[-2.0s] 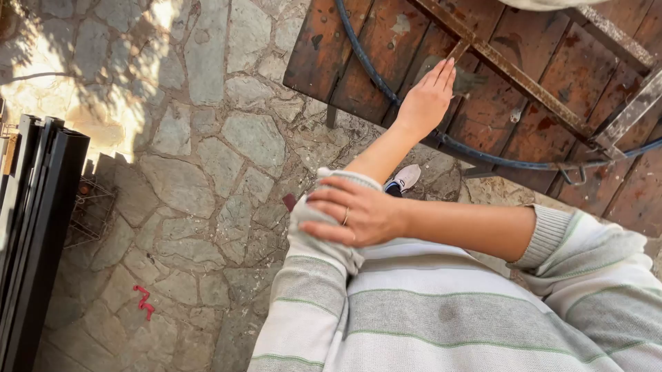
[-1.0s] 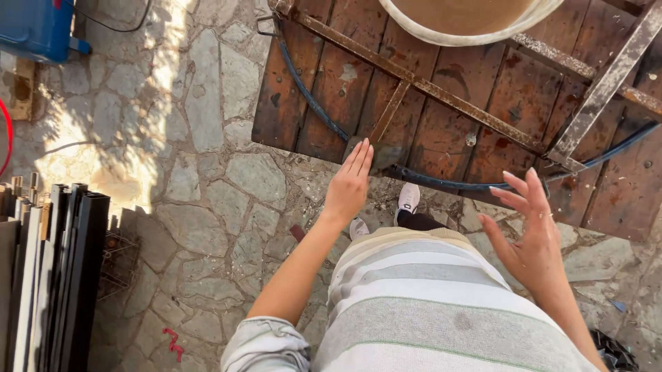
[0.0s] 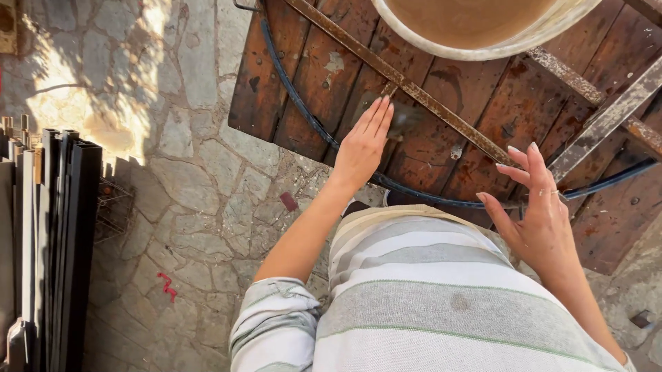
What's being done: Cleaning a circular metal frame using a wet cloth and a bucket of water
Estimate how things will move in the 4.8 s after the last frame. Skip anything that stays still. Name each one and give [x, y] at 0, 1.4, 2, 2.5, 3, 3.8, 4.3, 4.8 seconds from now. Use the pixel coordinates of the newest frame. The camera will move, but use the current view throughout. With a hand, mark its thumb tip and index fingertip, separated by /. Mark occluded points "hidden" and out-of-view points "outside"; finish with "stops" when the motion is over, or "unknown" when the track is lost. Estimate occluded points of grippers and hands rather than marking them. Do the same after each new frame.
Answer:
dark sandpaper sheet: [385, 114] [384, 131] [391, 120] [375, 128] [385, 123] [377, 128] [385, 122] [387, 117]
left hand: [375, 133]/[391, 107] [378, 147]/[387, 121] [385, 141]/[398, 114] [362, 144]/[380, 122] [377, 140]/[390, 114] [367, 145]/[380, 119] [372, 141]/[385, 114] [376, 135]/[390, 109]
right hand: [483, 198]/[531, 149] [486, 192]/[536, 141] [404, 211]/[450, 171] [351, 220]/[393, 199] [338, 210]/[372, 183] [367, 210]/[409, 179] [409, 210]/[464, 176] [454, 214]/[512, 170]

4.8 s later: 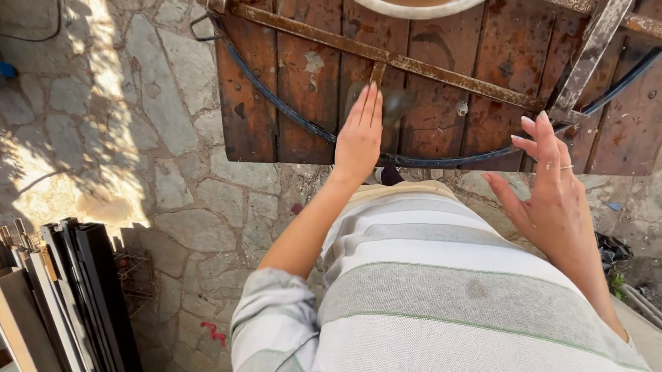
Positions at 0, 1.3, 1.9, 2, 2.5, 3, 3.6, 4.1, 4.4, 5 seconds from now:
dark sandpaper sheet: [379, 103] [366, 130] [362, 145] [375, 111] [371, 135] [379, 82] [378, 91] [370, 128] [316, 120] outside
left hand: [374, 125]/[379, 94] [363, 150]/[369, 124] [357, 165]/[365, 138] [367, 132]/[378, 104] [360, 156]/[372, 127] [377, 105]/[384, 76] [374, 114]/[384, 85] [362, 152]/[374, 123] [316, 142]/[319, 159] outside
right hand: [489, 178]/[539, 117] [524, 186]/[574, 128] [523, 178]/[572, 119] [518, 180]/[565, 120] [549, 185]/[612, 124] [534, 187]/[589, 123] [526, 176]/[577, 114] [528, 175]/[585, 114] [549, 171]/[624, 115] [500, 162]/[573, 100]

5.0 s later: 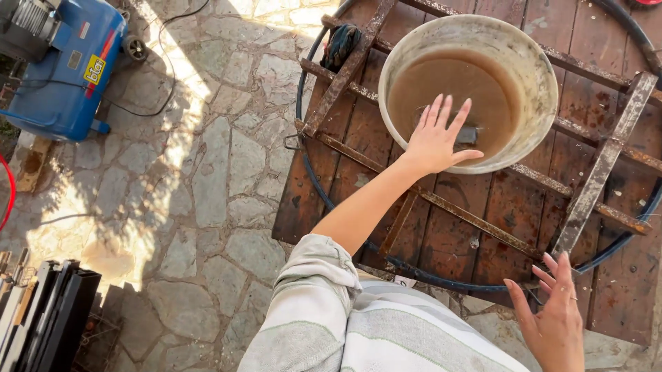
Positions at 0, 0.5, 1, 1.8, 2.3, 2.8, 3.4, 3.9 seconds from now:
dark teal cloth: [340, 46] [347, 34] outside outside outside [386, 345] [408, 208] [392, 263]
left hand: [481, 154]/[467, 101] [356, 47]/[361, 27] outside [340, 353]/[351, 341] outside [373, 307]/[388, 304] [379, 254]/[385, 258] [357, 305]/[360, 308]
right hand: [511, 289]/[566, 251] [404, 252]/[449, 219] [402, 264]/[452, 235] outside/[404, 363] outside/[373, 357] [384, 346]/[381, 336] [391, 200]/[410, 187] [382, 265]/[393, 249]

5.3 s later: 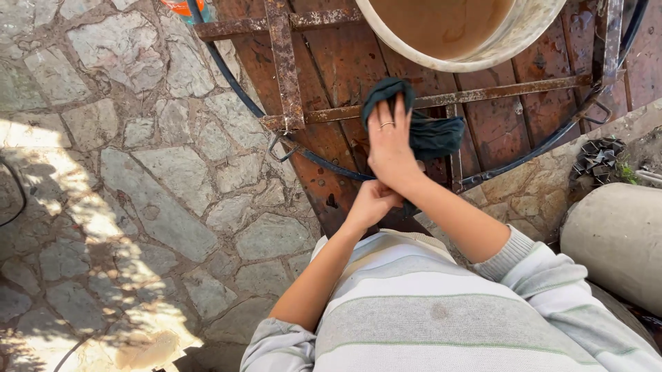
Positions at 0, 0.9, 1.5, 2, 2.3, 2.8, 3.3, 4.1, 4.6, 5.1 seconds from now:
dark teal cloth: [409, 126] [381, 124] [485, 113] [485, 109] [559, 95] [462, 113] [565, 94] [406, 252] [325, 214] [325, 213]
left hand: [400, 197]/[404, 189] [397, 201]/[397, 189] [472, 203]/[470, 191] [498, 174]/[494, 169] [542, 167]/[542, 163] [472, 173]/[462, 169] [546, 162]/[538, 155] [408, 255]/[393, 251] [341, 220]/[325, 206] [345, 220]/[325, 208]
right hand: [378, 142]/[371, 106] [360, 138]/[355, 118] [480, 138]/[482, 101] [493, 120]/[486, 102] [567, 108]/[568, 87] [447, 125]/[436, 109] [569, 109]/[576, 88] [541, 254]/[507, 252] outside outside

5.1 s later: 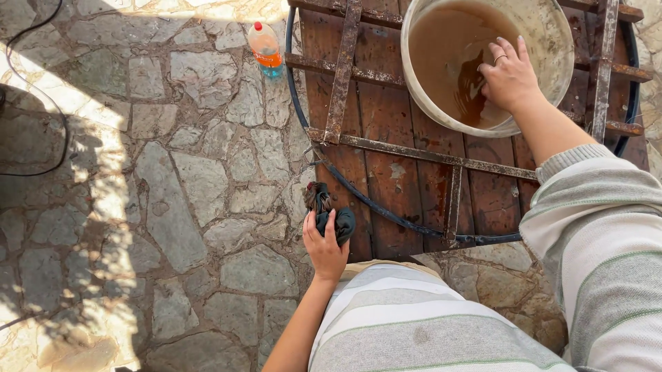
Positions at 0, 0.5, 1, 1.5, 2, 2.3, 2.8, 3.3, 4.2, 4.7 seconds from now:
dark sandpaper sheet: hidden [468, 66] [508, 10] [458, 67] [479, 177] [448, 182] [459, 160] [449, 183] [437, 220] [451, 195]
dark teal cloth: [331, 217] [331, 217] [332, 213] [331, 214] [331, 213] [331, 212] [331, 212] [332, 212] [321, 207] [316, 206]
left hand: [346, 230]/[333, 211] [348, 229]/[333, 211] [346, 226]/[333, 209] [345, 224]/[331, 207] [346, 224]/[333, 207] [343, 223]/[331, 207] [345, 223]/[332, 206] [344, 222]/[332, 205] [336, 209]/[308, 204] [329, 207]/[306, 206]
right hand: [486, 87]/[484, 72] [480, 56]/[486, 61] outside [461, 68]/[475, 61] [479, 187]/[481, 164] [423, 208]/[442, 180] [433, 180]/[456, 154] [428, 212]/[444, 180] [444, 258]/[430, 224] [460, 231]/[446, 197]

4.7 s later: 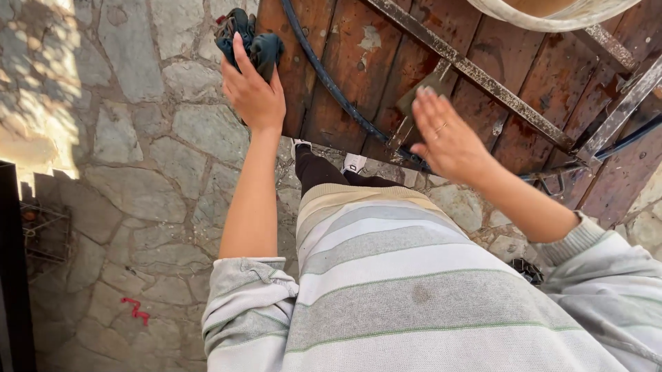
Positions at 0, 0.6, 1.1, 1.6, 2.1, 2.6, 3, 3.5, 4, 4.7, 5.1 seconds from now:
dark sandpaper sheet: [421, 98] [401, 121] [432, 78] [415, 100] [397, 113] [411, 123] [438, 76] [407, 126] [386, 143] [417, 129] [428, 80]
right hand: [409, 146]/[414, 100] [397, 167]/[392, 124] [420, 124]/[423, 80] [412, 152]/[410, 94] [406, 151]/[395, 111] [423, 153]/[409, 118] [430, 118]/[432, 74] [416, 161]/[404, 124] [395, 185]/[381, 147] [420, 165]/[412, 122] [419, 126]/[423, 78]

